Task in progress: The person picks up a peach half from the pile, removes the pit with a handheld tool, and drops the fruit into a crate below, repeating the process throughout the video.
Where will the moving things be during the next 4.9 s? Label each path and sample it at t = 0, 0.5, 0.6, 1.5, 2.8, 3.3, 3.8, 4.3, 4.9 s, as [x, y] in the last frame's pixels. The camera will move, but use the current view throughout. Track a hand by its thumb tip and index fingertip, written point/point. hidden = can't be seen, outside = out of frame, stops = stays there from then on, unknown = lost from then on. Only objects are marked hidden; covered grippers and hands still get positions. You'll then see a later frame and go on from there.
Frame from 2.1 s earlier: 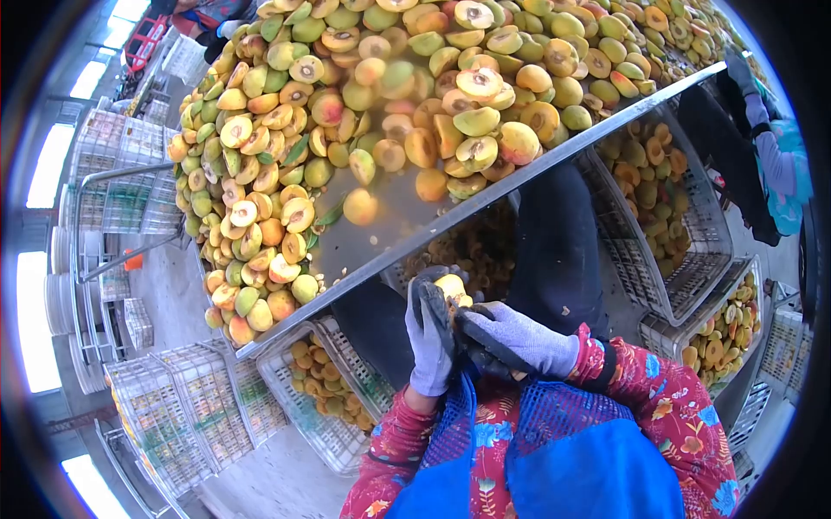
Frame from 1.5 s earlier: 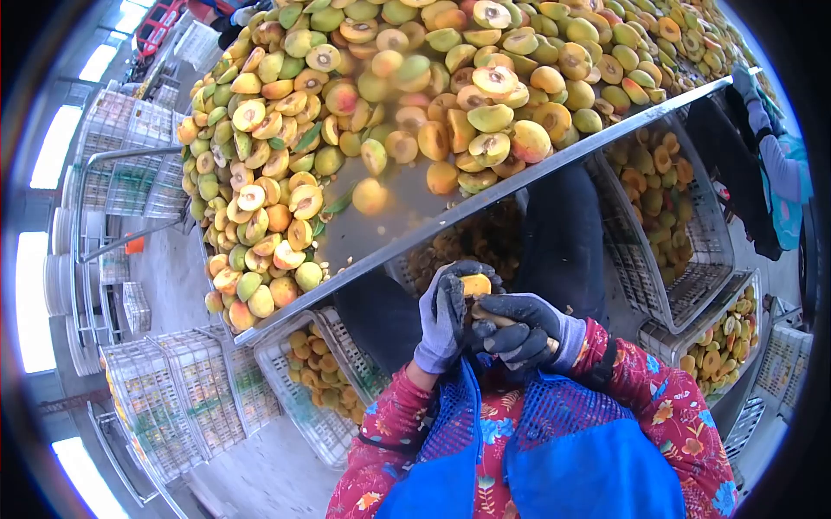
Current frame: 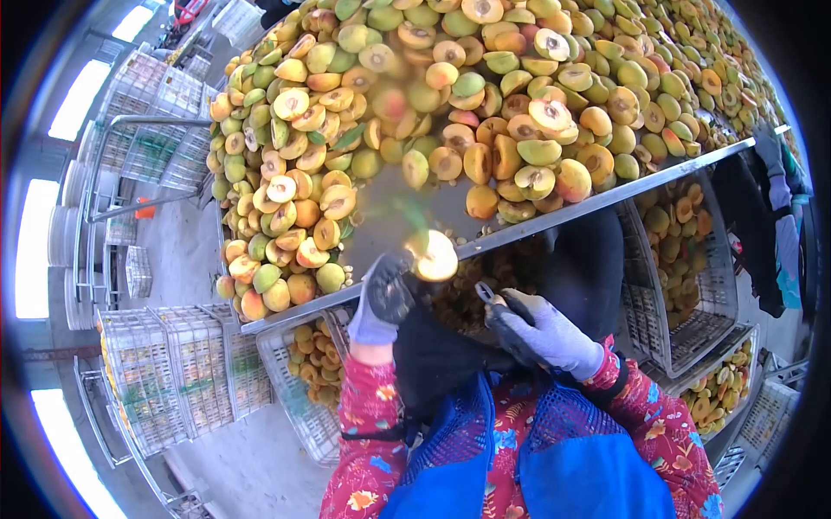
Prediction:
pitting tool with metal loop: [496, 304] [481, 324] [482, 327] [518, 330] [487, 319] [514, 348] [512, 353] [519, 329] [507, 299]
yellow peach half: [432, 256] [464, 302] [468, 303] hidden hidden hidden hidden hidden hidden
yellow-green peach half: [415, 167] [415, 167] [415, 167] [415, 167] [472, 307] [485, 309] [495, 316] hidden hidden
orange peach half: [482, 201] [482, 201] [482, 201] [482, 201] [482, 201] [482, 201] [482, 201] [482, 201] [463, 274]
left hand: [389, 253]/[412, 243] [430, 289]/[457, 279] [434, 295]/[456, 282] [348, 330]/[328, 318] [448, 291]/[470, 285] [470, 307]/[479, 285] [482, 312]/[487, 300] [390, 286]/[371, 270] [433, 255]/[460, 250]
right hand: [494, 314]/[498, 324] [475, 338]/[489, 334] [475, 336]/[484, 345] [516, 308]/[505, 338] [486, 339]/[507, 328] [505, 322]/[501, 358] [510, 328]/[505, 362] [519, 309]/[499, 330] [506, 324]/[517, 311]

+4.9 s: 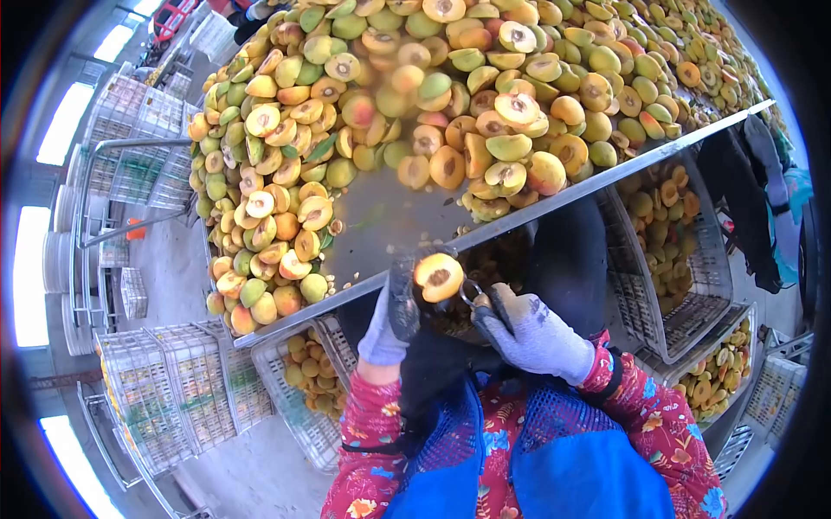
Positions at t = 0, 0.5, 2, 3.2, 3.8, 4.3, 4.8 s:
pitting tool with metal loop: [479, 300] [471, 323] [500, 346] [457, 318] [480, 338] [497, 316] [517, 305]
orange peach half: [438, 276] [455, 302] [411, 318] hidden hidden hidden hidden
yellow peach half: [413, 171] [413, 171] [413, 171] [437, 310] [456, 312] hidden hidden
orange peach half: [447, 167] [447, 167] [447, 167] [447, 167] [447, 167] [447, 167] [439, 216]
left hand: [403, 260]/[432, 253] [428, 298]/[450, 288] [391, 307]/[396, 306] [410, 288]/[445, 284] [433, 297]/[460, 289] [358, 257]/[336, 258] [437, 212]/[425, 201]
right hand: [479, 325]/[491, 311] [464, 343]/[477, 328] [506, 325]/[502, 362] [457, 336]/[476, 319] [476, 315]/[478, 348] [493, 299]/[480, 320] [522, 285]/[503, 314]

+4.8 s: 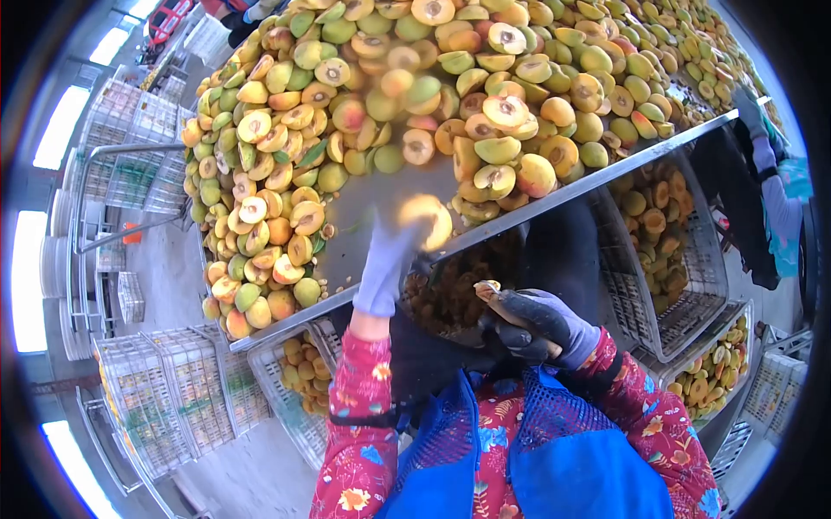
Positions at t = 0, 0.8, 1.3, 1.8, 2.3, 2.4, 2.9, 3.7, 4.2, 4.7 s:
pitting tool with metal loop: [505, 309] [455, 332] [464, 356] [476, 345] [498, 324] [505, 317] [459, 296] [453, 329] [455, 339] [453, 331]
orange peach half: [426, 222] [427, 327] [432, 329] [410, 325] hidden hidden hidden hidden hidden hidden
large orange peach half: [464, 158] [464, 158] [464, 158] [464, 158] [464, 158] [467, 157] [425, 267] [444, 315] [442, 328] [432, 309]
left hand: [425, 217]/[414, 205] [408, 320]/[431, 298] [416, 323]/[427, 306] [376, 316]/[398, 306] [440, 163]/[459, 136] [454, 163]/[465, 129] [407, 269]/[414, 252] [420, 307]/[421, 291] [419, 313]/[423, 299] [401, 318]/[408, 299]
right hand: [510, 288]/[492, 318] [457, 346]/[477, 335] [449, 347]/[460, 376] [479, 322]/[474, 360] [498, 310]/[493, 339] [506, 306]/[502, 334] [458, 317]/[474, 308] [449, 340]/[469, 333] [448, 353]/[466, 343] [450, 351]/[470, 343]

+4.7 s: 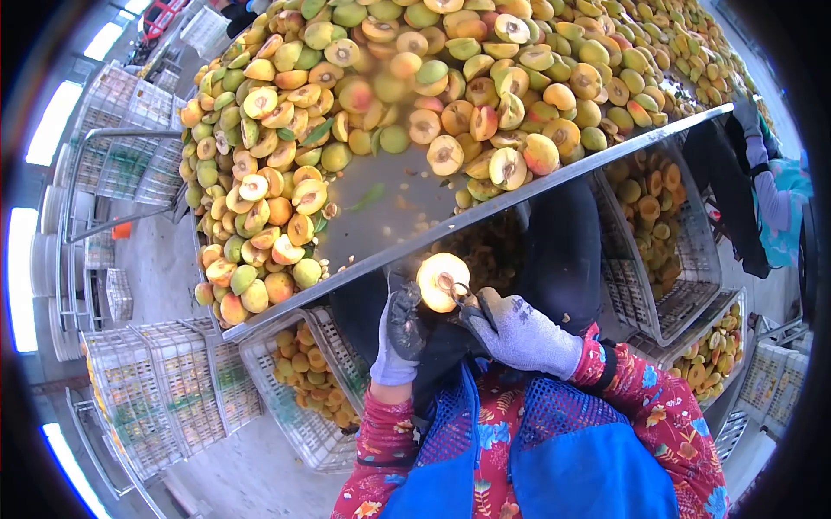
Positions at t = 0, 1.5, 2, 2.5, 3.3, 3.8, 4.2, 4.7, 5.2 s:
pitting tool with metal loop: [467, 300] [506, 314] [520, 287] [486, 259] [499, 310] [502, 306] [508, 291] [518, 263] [482, 279]
large orange peach half: [443, 282] [396, 296] hidden hidden hidden hidden hidden hidden hidden
yellow peach half: [445, 154] [445, 154] [446, 152] [450, 240] [473, 276] [385, 307] hidden hidden hidden
pale yellow peach half: [506, 167] [506, 167] [506, 167] [506, 167] [506, 167] [506, 167] [506, 167] [441, 228] [430, 274]
left hand: [412, 290]/[419, 271] [422, 309]/[390, 283] [438, 162]/[412, 142] [413, 226]/[433, 227] [451, 272]/[465, 258] [350, 305]/[357, 296] [461, 189]/[437, 160] [448, 225]/[442, 212] [429, 276]/[422, 262]
right hand: [466, 320]/[485, 313] [507, 288]/[513, 326] [520, 266]/[513, 299] [485, 278]/[505, 271] [490, 286]/[495, 323] [494, 279]/[493, 315] [506, 271]/[488, 289] [504, 279]/[508, 285] [466, 292]/[468, 295]

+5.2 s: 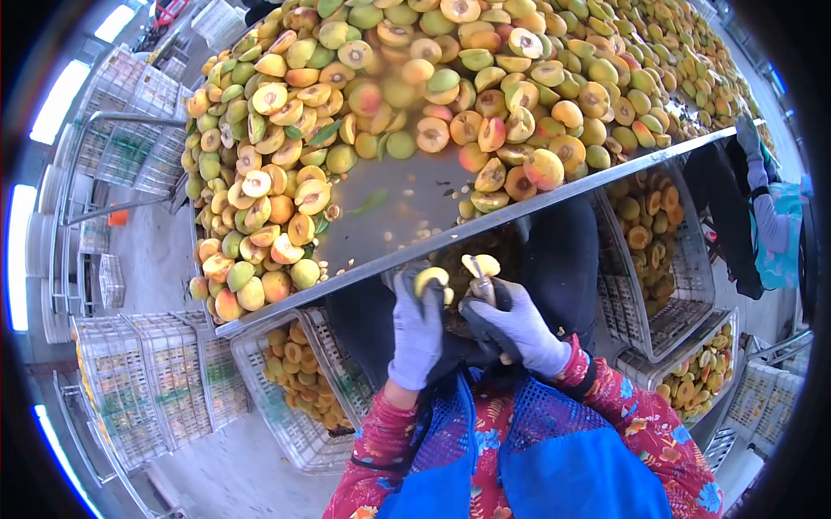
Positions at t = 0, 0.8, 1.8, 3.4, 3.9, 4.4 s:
pitting tool with metal loop: [484, 291] [487, 305] [480, 341] [480, 330] [456, 161] hidden
pale yellow peach half: [432, 283] [439, 299] [451, 304] [411, 311] hidden hidden
left hand: [431, 285]/[425, 271] [436, 295]/[436, 280] [441, 309]/[440, 291] [381, 304]/[410, 297] [229, 195]/[217, 184] [266, 154]/[256, 142]
right hand: [469, 303]/[469, 306] [482, 312]/[480, 326] [464, 325]/[480, 351] [485, 307]/[483, 347] [455, 180]/[458, 152] [266, 73]/[265, 62]

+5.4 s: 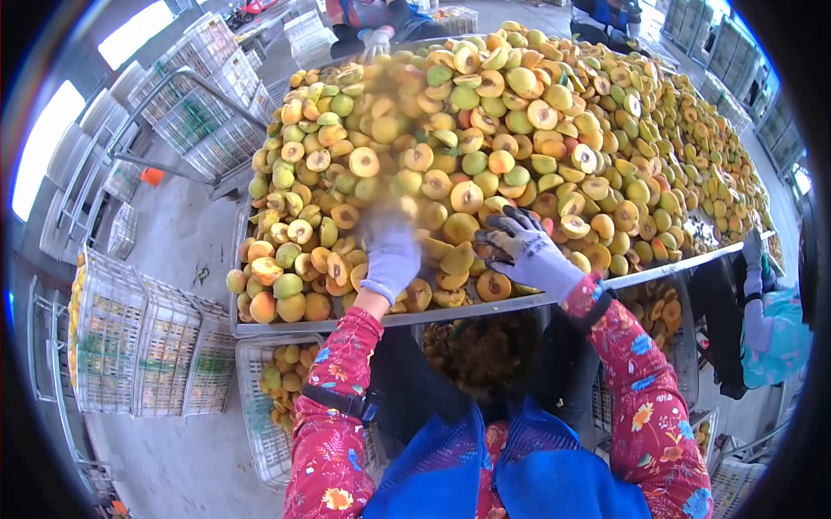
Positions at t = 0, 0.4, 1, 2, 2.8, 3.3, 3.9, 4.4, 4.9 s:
pitting tool with metal loop: hidden [500, 332] [489, 373] [502, 358] [482, 364] [495, 382] [494, 392] [499, 377] [476, 361]
yellow peach half: hidden [446, 308] [476, 351] hidden hidden hidden hidden hidden hidden
yellow peach half: hidden hidden hidden [412, 294] [464, 352] [476, 351] [467, 367] hidden hidden
left hand: [416, 247]/[405, 223] [439, 308]/[442, 294] [462, 353]/[465, 337] [417, 296]/[395, 278] [451, 348]/[463, 340] [465, 355]/[470, 337] [444, 371]/[431, 353] [367, 290]/[342, 291] [430, 330]/[429, 316]
right hand: [496, 263]/[486, 237] [500, 344]/[513, 332] [488, 386]/[500, 378] [499, 367]/[493, 344] [484, 378]/[498, 371] [494, 370]/[489, 398] [493, 376]/[494, 405] [504, 362]/[485, 380] [479, 377]/[491, 367]

